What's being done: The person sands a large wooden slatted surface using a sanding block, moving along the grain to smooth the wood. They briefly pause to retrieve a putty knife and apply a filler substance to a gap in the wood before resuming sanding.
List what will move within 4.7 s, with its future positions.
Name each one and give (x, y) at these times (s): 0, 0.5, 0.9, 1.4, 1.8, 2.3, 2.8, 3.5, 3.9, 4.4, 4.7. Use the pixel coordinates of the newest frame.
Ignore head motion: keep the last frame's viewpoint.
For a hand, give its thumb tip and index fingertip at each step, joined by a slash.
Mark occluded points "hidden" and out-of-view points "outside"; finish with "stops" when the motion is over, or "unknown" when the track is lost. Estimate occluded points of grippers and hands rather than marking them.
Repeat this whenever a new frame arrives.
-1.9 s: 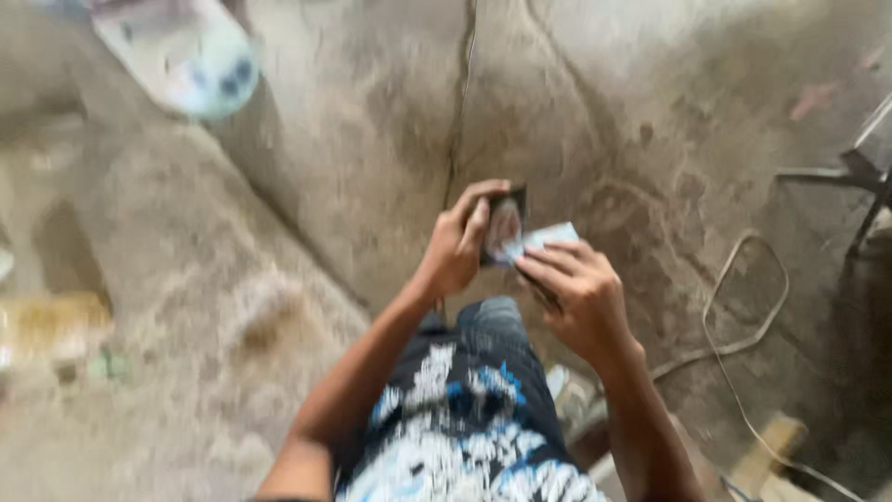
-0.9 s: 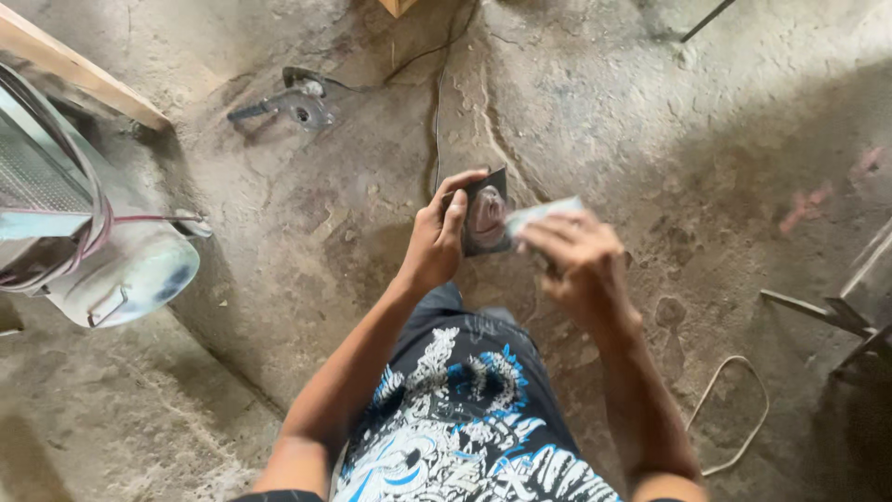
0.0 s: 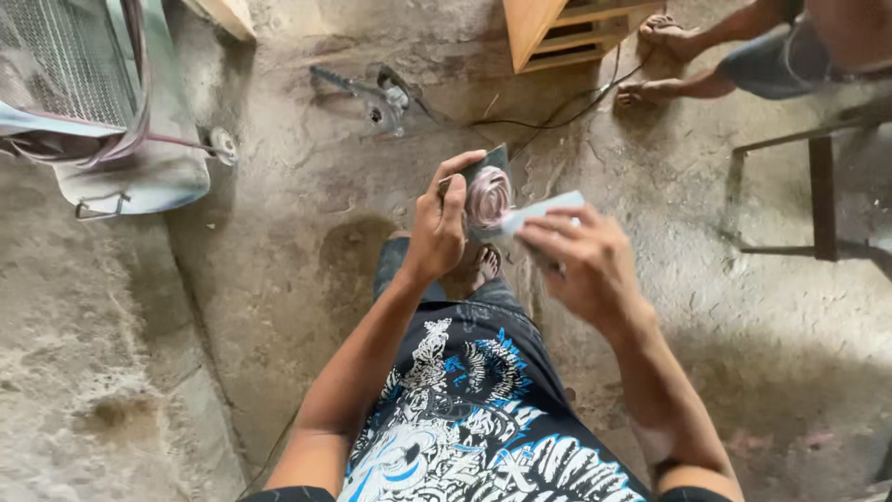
large metal scraper blade with pink filler: (485, 195) outside outside outside outside outside outside outside outside outside outside
small metal scraper blade: (544, 216) outside outside outside outside outside outside outside outside hidden hidden
left hand: (457, 179)/(477, 159) outside outside outside outside outside outside outside outside outside outside
right hand: (517, 244)/(511, 224) outside outside outside outside outside outside outside outside unknown

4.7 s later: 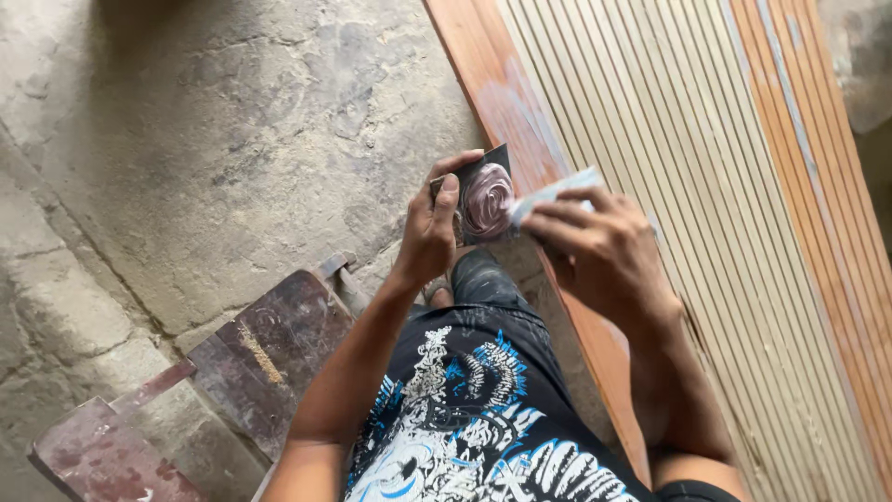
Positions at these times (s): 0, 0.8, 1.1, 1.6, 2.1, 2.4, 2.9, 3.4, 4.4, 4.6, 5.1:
large metal scraper blade with pink filler: (482, 197) outside outside outside outside outside outside outside outside outside outside
small metal scraper blade: (557, 198) outside outside outside outside outside outside outside outside outside outside
left hand: (451, 176)/(478, 157) outside outside outside outside outside outside outside outside outside outside
right hand: (522, 235)/(518, 220) outside outside outside outside outside outside outside outside outside outside

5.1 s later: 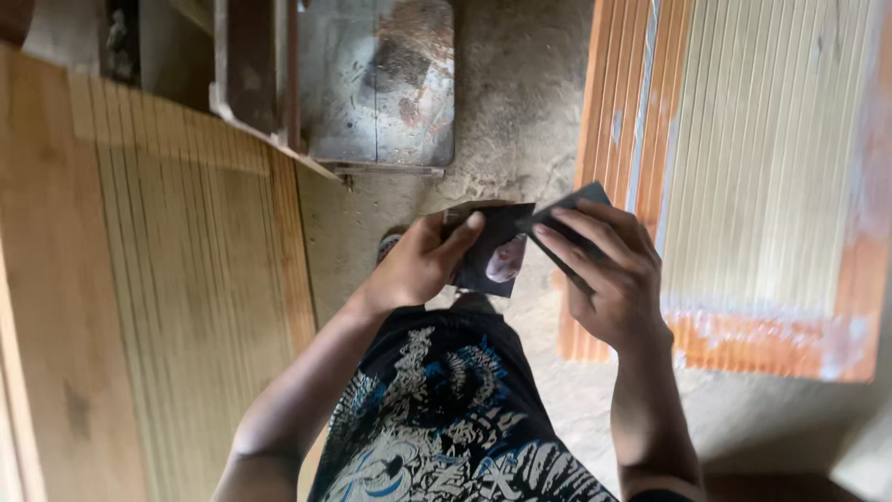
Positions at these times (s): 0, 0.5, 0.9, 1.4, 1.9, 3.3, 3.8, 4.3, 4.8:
large metal scraper blade with pink filler: (493, 248) (535, 161) (684, 167) (754, 177) (807, 50) outside outside outside outside
small metal scraper blade: (570, 226) (563, 186) (763, 171) (853, 215) (843, 52) outside outside outside (681, 104)
left hand: (473, 229)/(479, 240) (540, 121)/(541, 133) (670, 127)/(677, 143) (776, 139)/(760, 172) (840, 35)/(806, 73) outside outside outside outside
right hand: (556, 255)/(537, 238) (549, 220)/(535, 188) (734, 202)/(743, 174) (810, 226)/(830, 202) (807, 62)/(826, 28) outside outside outside (663, 100)/(686, 93)

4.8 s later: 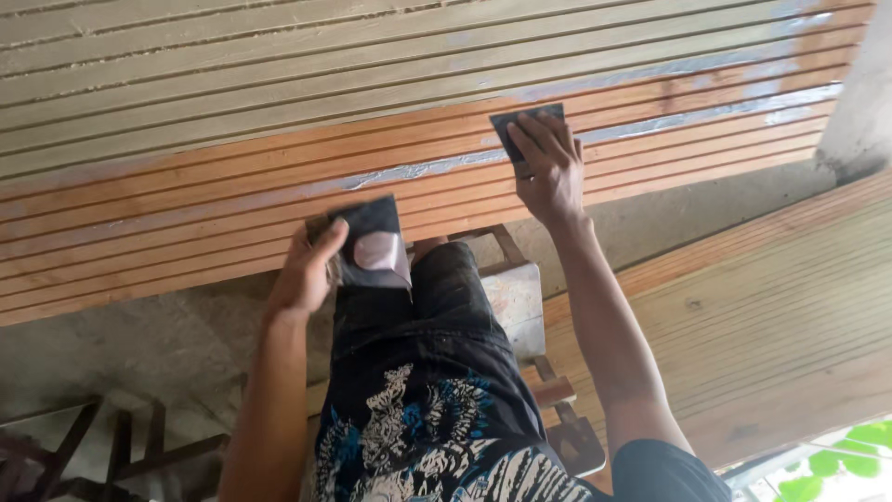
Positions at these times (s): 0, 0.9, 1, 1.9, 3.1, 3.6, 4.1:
large metal scraper blade with pink filler: (368, 244) (378, 274) (375, 271) (327, 276) (267, 287) (234, 304) (122, 288)
small metal scraper blade: (528, 132) (495, 131) (486, 118) (433, 129) (358, 155) (309, 213) (166, 348)
left hand: (338, 227)/(347, 207) (359, 254)/(376, 248) (357, 254)/(373, 258) (310, 262)/(329, 249) (238, 269)/(264, 257) (203, 279)/(234, 276) (86, 273)/(132, 272)
right hand: (526, 159)/(511, 130) (489, 146)/(474, 116) (484, 145)/(470, 116) (436, 161)/(418, 132) (360, 173)/(336, 146) (333, 235)/(292, 212) (198, 378)/(147, 361)

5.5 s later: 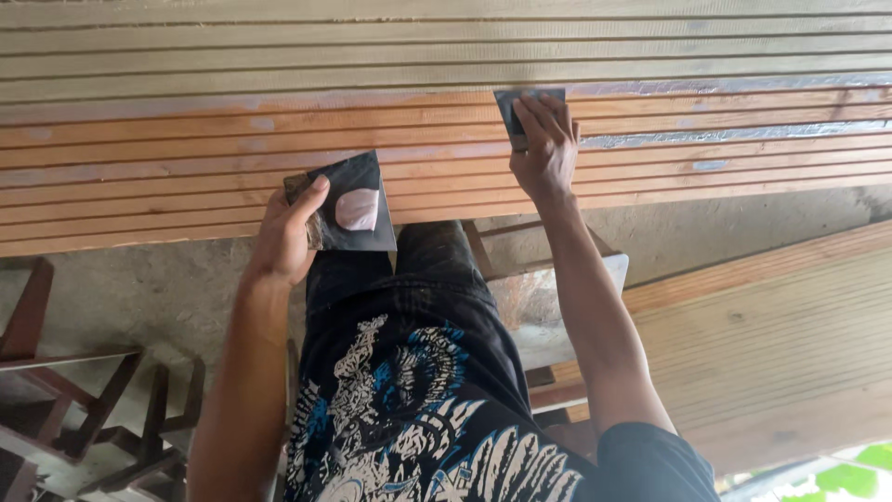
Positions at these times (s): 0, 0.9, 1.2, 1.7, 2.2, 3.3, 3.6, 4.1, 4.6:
large metal scraper blade with pink filler: (347, 205) (289, 203) (282, 210) (268, 228) (296, 224) (332, 226) (322, 227) (301, 239) (309, 231)
small metal scraper blade: (530, 114) (467, 100) (446, 107) (426, 124) (515, 138) (505, 153) (507, 139) (493, 121) (550, 141)
left hand: (320, 181)/(334, 164) (258, 191)/(279, 173) (249, 200)/(271, 183) (237, 203)/(263, 196) (260, 199)/(278, 186) (306, 201)/(329, 194) (293, 205)/(316, 199) (272, 214)/(297, 214) (281, 210)/(301, 211)
right hand: (521, 128)/(513, 99) (465, 132)/(452, 104) (444, 138)/(433, 110) (422, 141)/(407, 109) (510, 153)/(503, 125) (501, 173)/(492, 143) (521, 148)/(503, 137) (517, 121)/(498, 118) (559, 143)/(543, 132)

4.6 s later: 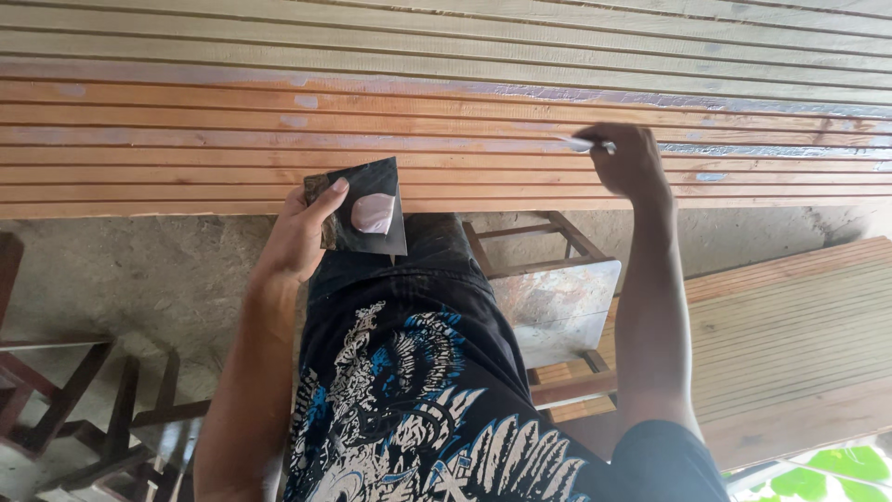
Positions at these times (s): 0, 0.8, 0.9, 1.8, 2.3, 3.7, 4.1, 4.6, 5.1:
large metal scraper blade with pink filler: (362, 208) (486, 162) (478, 202) (312, 216) (330, 226) (550, 238) (516, 246) (548, 238) (723, 198)
small metal scraper blade: (583, 144) (579, 188) (586, 215) (475, 185) (475, 186) (654, 243) (759, 218) (763, 213) (810, 202)
left hand: (339, 185)/(355, 188) (459, 150)/(490, 143) (465, 156)/(485, 160) (290, 194)/(311, 189) (308, 204)/(327, 200) (544, 219)/(549, 207) (508, 231)/(509, 205) (549, 216)/(547, 188) (733, 181)/(727, 155)
right hand: (592, 145)/(577, 135) (570, 240)/(564, 195) (566, 252)/(567, 214) (466, 207)/(461, 177) (470, 210)/(462, 179) (642, 254)/(653, 232) (755, 219)/(761, 207) (788, 214)/(776, 202) (800, 204)/(815, 192)

